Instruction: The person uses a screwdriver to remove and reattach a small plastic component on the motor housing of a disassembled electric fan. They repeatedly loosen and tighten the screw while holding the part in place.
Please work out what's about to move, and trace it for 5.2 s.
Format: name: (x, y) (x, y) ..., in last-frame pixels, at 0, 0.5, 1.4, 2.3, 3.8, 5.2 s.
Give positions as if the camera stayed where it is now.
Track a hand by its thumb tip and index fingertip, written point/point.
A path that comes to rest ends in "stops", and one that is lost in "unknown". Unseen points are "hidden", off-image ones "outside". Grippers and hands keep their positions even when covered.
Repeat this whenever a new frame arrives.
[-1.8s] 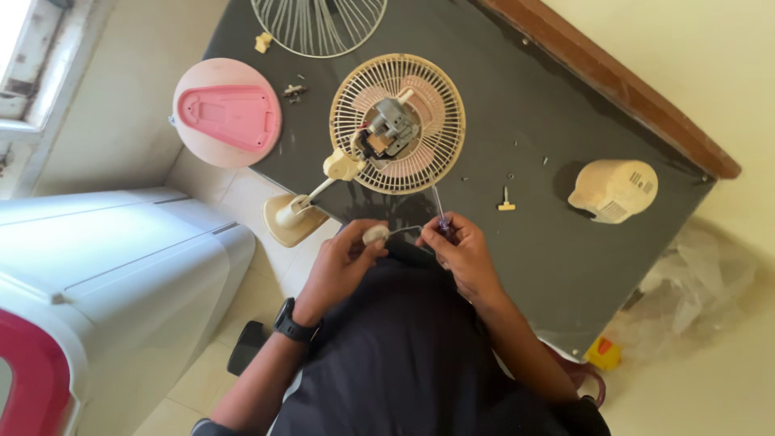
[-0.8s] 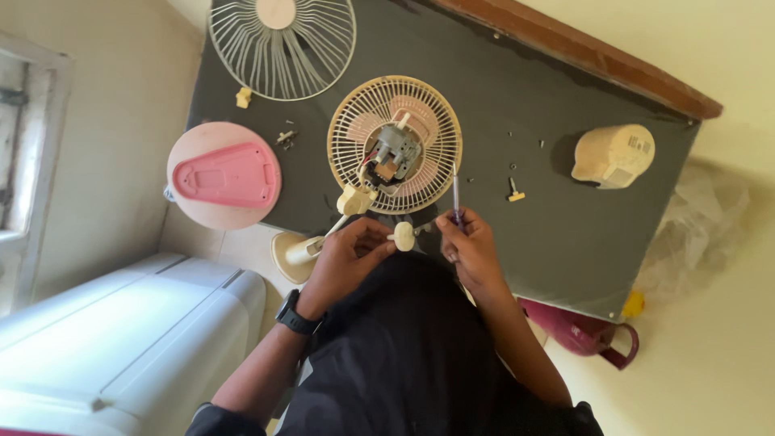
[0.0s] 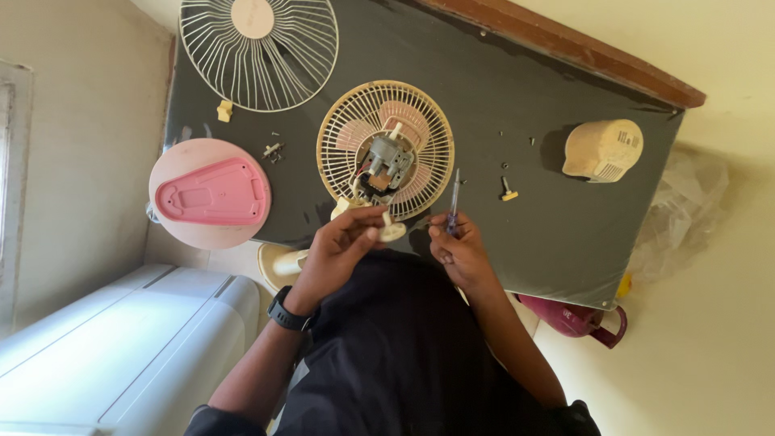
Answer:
purple-handled screwdriver: (453, 210) (430, 229) (433, 205) (431, 199) (441, 188) (465, 163)
white plastic gear with metal link: (391, 230) (385, 216) (386, 213) (404, 211) (419, 206) (438, 188)
fan head with motor and cream grille: (385, 150) (385, 150) (385, 150) (385, 150) (380, 149) (395, 127)
cream plastic neck joint: (346, 210) (346, 210) (346, 210) (349, 214) (344, 208) (351, 177)
cream fan stand column: (283, 264) (283, 264) (283, 264) (283, 264) (270, 260) (301, 279)
left hand: (374, 231)/(384, 210) (366, 205)/(374, 198) (379, 227)/(378, 187) (354, 229)/(358, 202) (349, 211)/(341, 187) (356, 188)/(335, 164)
right hand: (433, 228)/(434, 221) (414, 252)/(413, 241) (404, 224)/(405, 195) (409, 213)/(404, 204) (425, 200)/(426, 199) (445, 181)/(447, 181)

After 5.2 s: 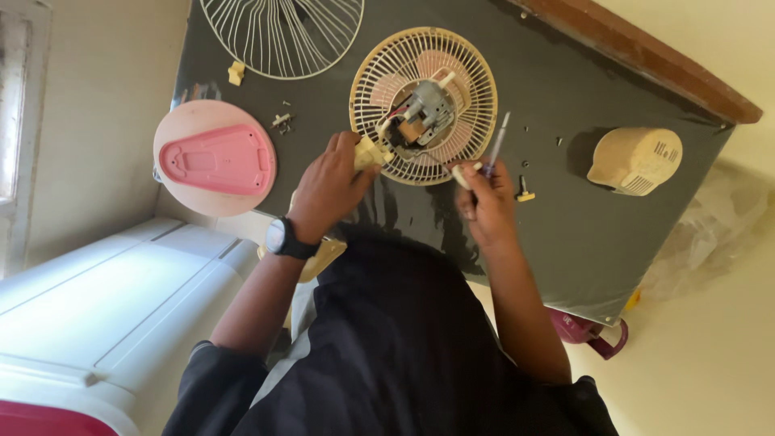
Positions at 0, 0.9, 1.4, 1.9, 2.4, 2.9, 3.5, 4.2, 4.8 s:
purple-handled screwdriver: (494, 153) (466, 164) (467, 156) (461, 155) (458, 154) (447, 166) (430, 152) stops
white plastic gear with metal link: (463, 176) (439, 178) (440, 175) (436, 175) (433, 174) (421, 175) (403, 156) stops
cream fan stand column: (310, 252) (290, 229) (284, 225) stops
left hand: (378, 165)/(359, 138) (389, 164)/(374, 140) (385, 167)/(388, 145) (384, 166)/(386, 150) (384, 167)/(383, 155) (384, 167)/(380, 159) (386, 168)/(380, 156) stops
right hand: (471, 168)/(473, 169) (446, 168)/(445, 168) (447, 166)/(446, 162) (441, 165)/(441, 159) (438, 166)/(438, 164) (434, 185)/(428, 169) (414, 165)/(413, 159) (414, 160)/(414, 161) (414, 157)/(412, 155)

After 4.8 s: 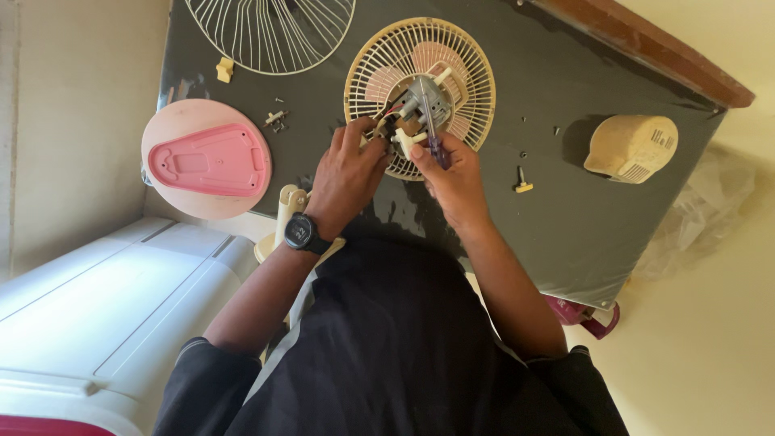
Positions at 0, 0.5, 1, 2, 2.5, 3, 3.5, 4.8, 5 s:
purple-handled screwdriver: (434, 138) (440, 132) (450, 127) (456, 132) (435, 136) (440, 131) (428, 141) (423, 137) (428, 135)
white plastic gear with metal link: (407, 143) (412, 137) (422, 146) (425, 140) (408, 144) (410, 141) (407, 144) (404, 141) (405, 138)
left hand: (389, 158)/(384, 144) (392, 156)/(362, 119) (382, 160)/(366, 137) (390, 155)/(369, 119) (391, 157)/(384, 135) (385, 154)/(384, 139) (384, 157)/(382, 147) stops
right hand: (416, 149)/(413, 146) (426, 141)/(420, 135) (431, 144)/(429, 140) (436, 142)/(432, 137) (417, 144)/(417, 143) (415, 139)/(420, 135) (408, 167)/(413, 125) (406, 149)/(416, 130) (412, 147)/(426, 130)

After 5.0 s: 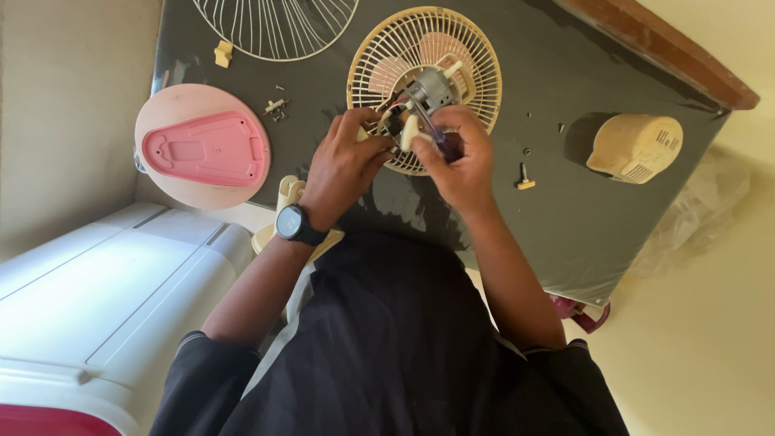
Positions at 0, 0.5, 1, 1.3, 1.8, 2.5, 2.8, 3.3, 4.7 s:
purple-handled screwdriver: (432, 131) (428, 127) (432, 127) (436, 126) (437, 140) (429, 143) (427, 142) (423, 146) (429, 139)
right hand: (416, 143)/(430, 126) (409, 131)/(432, 132) (416, 134)/(422, 117) (418, 132)/(423, 120) (411, 152)/(427, 135) (411, 147)/(425, 141) (413, 146)/(428, 141) (411, 145)/(428, 139) (418, 139)/(437, 136)

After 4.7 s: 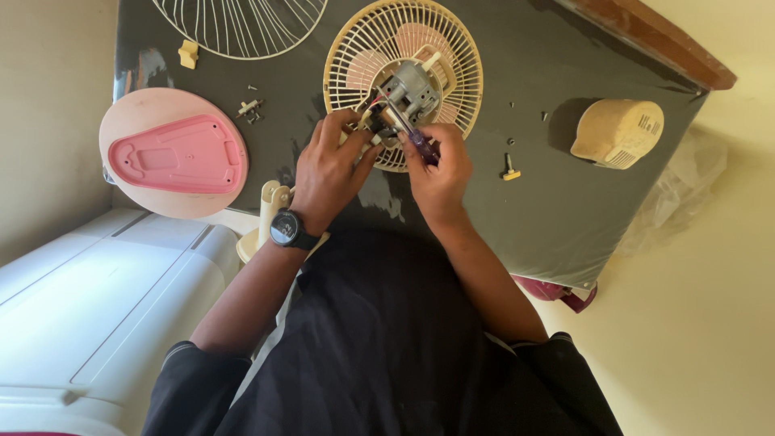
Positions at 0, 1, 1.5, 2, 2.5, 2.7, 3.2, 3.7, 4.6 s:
purple-handled screwdriver: (414, 136) (384, 172) (425, 165) (378, 161) (379, 157) (386, 161) (395, 173) (387, 172) (375, 173)
white plastic gear with metal link: (402, 137) (388, 154) (353, 133) (354, 114) (354, 100) (366, 101) (361, 122) (375, 141) (354, 129)
cream plastic neck joint: (349, 136) (351, 135) (357, 149) (362, 162) (361, 159) (371, 162) (369, 169) (360, 172) (355, 175)
left hand: (378, 149)/(372, 134) (373, 157)/(372, 139) (371, 157)/(371, 142) (366, 150)/(377, 137) (366, 138)/(364, 132) (374, 136)/(375, 134) (362, 147)/(367, 146) (358, 163)/(361, 150) (351, 159)/(347, 157)
right hand: (403, 136)/(422, 132) (386, 172)/(396, 162) (415, 171)/(425, 161) (371, 170)/(377, 144) (365, 166)/(374, 146) (370, 167)/(384, 144) (381, 175)/(385, 166) (367, 178)/(364, 175) (359, 184)/(360, 187)

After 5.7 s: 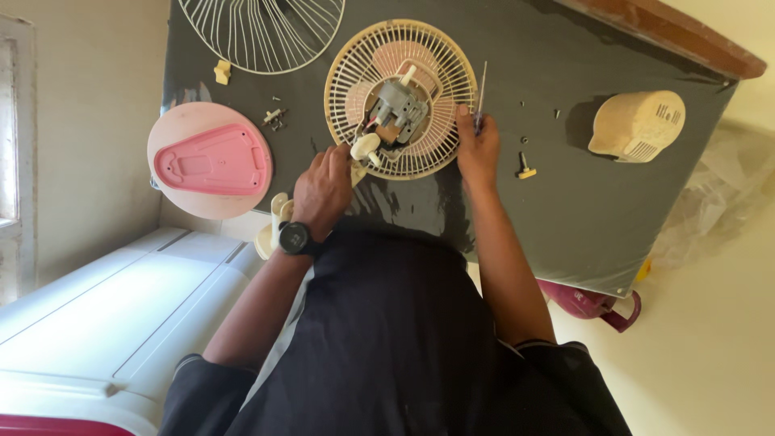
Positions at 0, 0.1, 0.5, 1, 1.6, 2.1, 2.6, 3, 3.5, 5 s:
purple-handled screwdriver: (480, 109) (480, 106) (494, 117) (386, 174) (386, 173) (368, 179) (362, 183) (455, 178) (483, 156) (399, 170)
white plastic gear with metal link: (366, 147) (351, 132) (329, 128) (349, 132) (345, 142) (346, 136) (348, 138) (348, 140) (338, 131) (369, 138)
cream plastic neck joint: (356, 174) (350, 178) (349, 192) (361, 180) (367, 182) (362, 188) (361, 187) (358, 182) (357, 176) (362, 176)
left hand: (347, 165)/(345, 151) (338, 157)/(338, 148) (339, 157)/(347, 159) (349, 166)/(357, 149) (361, 179)/(364, 166) (354, 174)/(344, 170) (350, 177)/(343, 168) (353, 177)/(344, 173) (348, 165)/(337, 163) (362, 173)/(356, 164)
right hand: (464, 108)/(461, 119) (464, 109)/(461, 118) (469, 120)/(491, 115) (368, 193)/(372, 157) (361, 195)/(367, 170) (354, 198)/(371, 180) (352, 200)/(365, 178) (440, 172)/(446, 164) (471, 160)/(477, 157) (381, 182)/(385, 172)

